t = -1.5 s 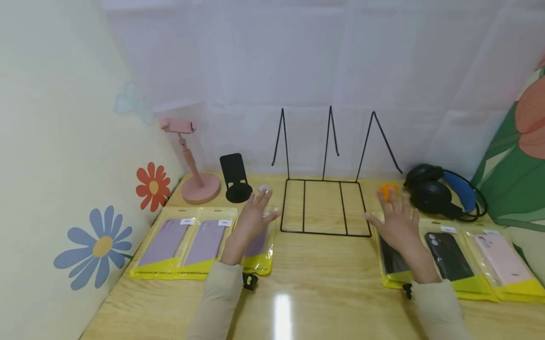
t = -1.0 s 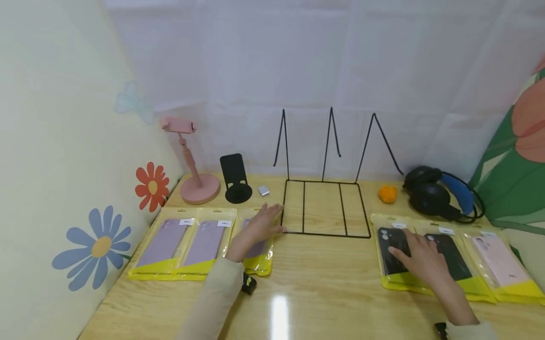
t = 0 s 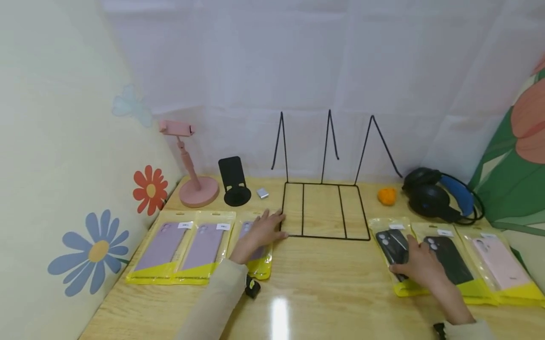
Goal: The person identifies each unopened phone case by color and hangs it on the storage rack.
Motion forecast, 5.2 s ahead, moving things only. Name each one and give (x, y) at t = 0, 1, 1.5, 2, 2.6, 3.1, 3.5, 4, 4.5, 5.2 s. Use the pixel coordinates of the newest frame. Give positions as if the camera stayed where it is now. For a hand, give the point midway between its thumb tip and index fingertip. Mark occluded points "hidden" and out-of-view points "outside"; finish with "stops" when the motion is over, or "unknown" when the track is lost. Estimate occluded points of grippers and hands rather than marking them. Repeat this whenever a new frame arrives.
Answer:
black phone case in yellow packet: (399, 255) (356, 224) (340, 203) (338, 195) (332, 162) (333, 147) (329, 141) stops
black phone case in yellow packet: (450, 262) (450, 262) (450, 262) (450, 262) (450, 262) (450, 262) (450, 262) (448, 262) (445, 263) (436, 258)
right hand: (379, 251) (348, 219) (332, 206) (330, 193) (322, 163) (324, 154) (357, 186) unknown

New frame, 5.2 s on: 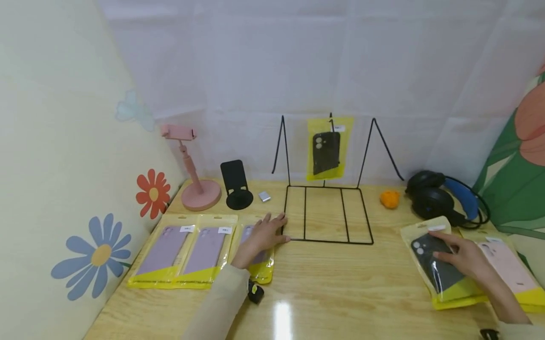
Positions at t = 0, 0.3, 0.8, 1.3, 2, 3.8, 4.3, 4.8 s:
black phone case in yellow packet: (440, 263) (411, 244) (360, 216) (347, 206) (334, 180) (328, 161) stops
pink phone case in yellow packet: (509, 269) (509, 269) (509, 269) (509, 269) (509, 269) hidden hidden (483, 266)
right hand: (407, 240) (384, 227) (343, 207) (330, 195) (319, 172) unknown

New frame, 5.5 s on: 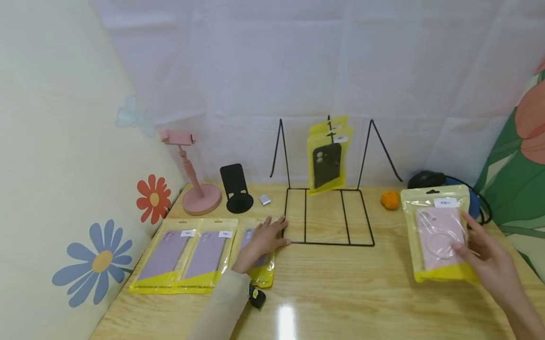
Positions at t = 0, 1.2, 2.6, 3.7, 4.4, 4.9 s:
pink phone case in yellow packet: (441, 235) (401, 211) (370, 164) stops
right hand: (437, 225) (396, 209) (349, 225) (348, 232) stops

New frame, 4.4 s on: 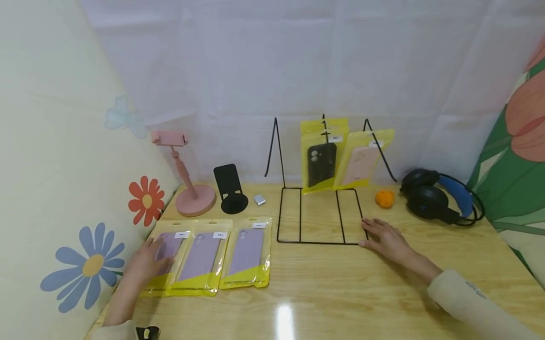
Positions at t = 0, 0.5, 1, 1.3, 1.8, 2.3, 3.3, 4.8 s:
purple phone case in yellow packet: (162, 257) (161, 257) (161, 256) (157, 251) (175, 217) (251, 221) (267, 204) (277, 159)
left hand: (153, 247) (147, 253) (147, 249) (135, 241) (156, 219) (224, 223) (242, 201) (236, 195)

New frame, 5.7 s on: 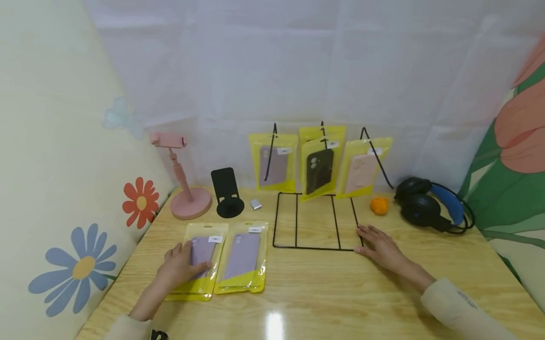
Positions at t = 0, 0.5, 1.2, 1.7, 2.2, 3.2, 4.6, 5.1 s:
purple phone case in yellow packet: (198, 261) (194, 260) (187, 258) (216, 224) (259, 217) (265, 198) (280, 174) (280, 174)
left hand: (185, 251) (181, 251) (175, 237) (193, 217) (230, 208) (235, 191) (225, 242) (232, 246)

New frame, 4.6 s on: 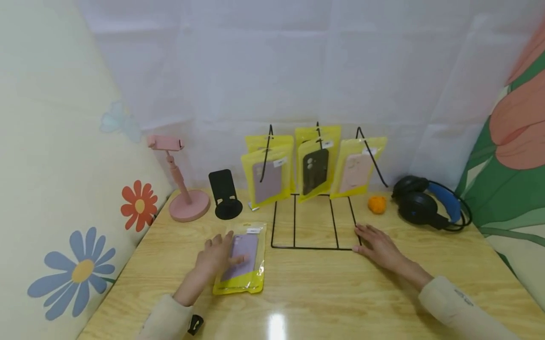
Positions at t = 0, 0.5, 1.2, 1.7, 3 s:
purple phone case in yellow packet: (241, 257) (243, 258) (243, 260) (238, 252) (254, 214)
left hand: (224, 243) (230, 247) (229, 249) (223, 234) (226, 212)

